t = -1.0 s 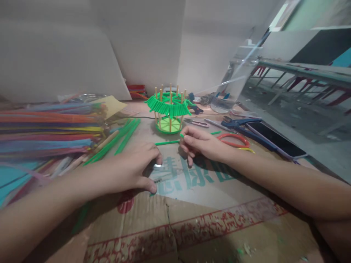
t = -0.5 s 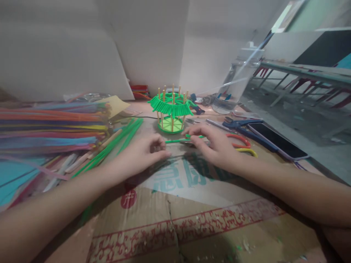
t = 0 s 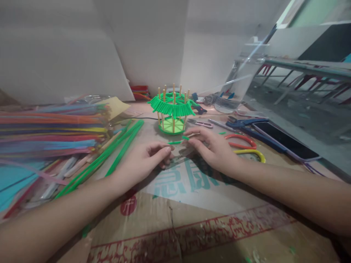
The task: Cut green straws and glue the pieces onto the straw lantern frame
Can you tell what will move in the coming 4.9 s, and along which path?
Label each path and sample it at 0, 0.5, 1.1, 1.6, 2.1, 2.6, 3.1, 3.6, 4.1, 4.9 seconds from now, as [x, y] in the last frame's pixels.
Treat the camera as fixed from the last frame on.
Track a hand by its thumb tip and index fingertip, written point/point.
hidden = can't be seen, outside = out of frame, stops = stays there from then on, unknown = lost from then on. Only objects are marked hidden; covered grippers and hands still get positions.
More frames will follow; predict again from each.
short green straw piece: [185, 138] [178, 148] [176, 149] [177, 150] stops
small clear plastic ruler: [178, 154] [179, 159] [181, 164] [180, 163] [179, 166] [178, 169] [178, 165] stops
left hand: [173, 149]/[174, 156] [176, 152]/[179, 158] [179, 155]/[179, 160] [177, 155]/[176, 158] [174, 148]/[176, 149] [176, 152]/[174, 159] [178, 156]/[175, 162] stops
right hand: [191, 140]/[187, 137] [182, 147]/[181, 147] [185, 149]/[178, 148] [182, 151]/[181, 152] [181, 152]/[180, 152] [180, 153]/[178, 154] [183, 151]/[177, 150] [182, 151]/[177, 150] [181, 153]/[176, 152] [183, 150]/[176, 151]

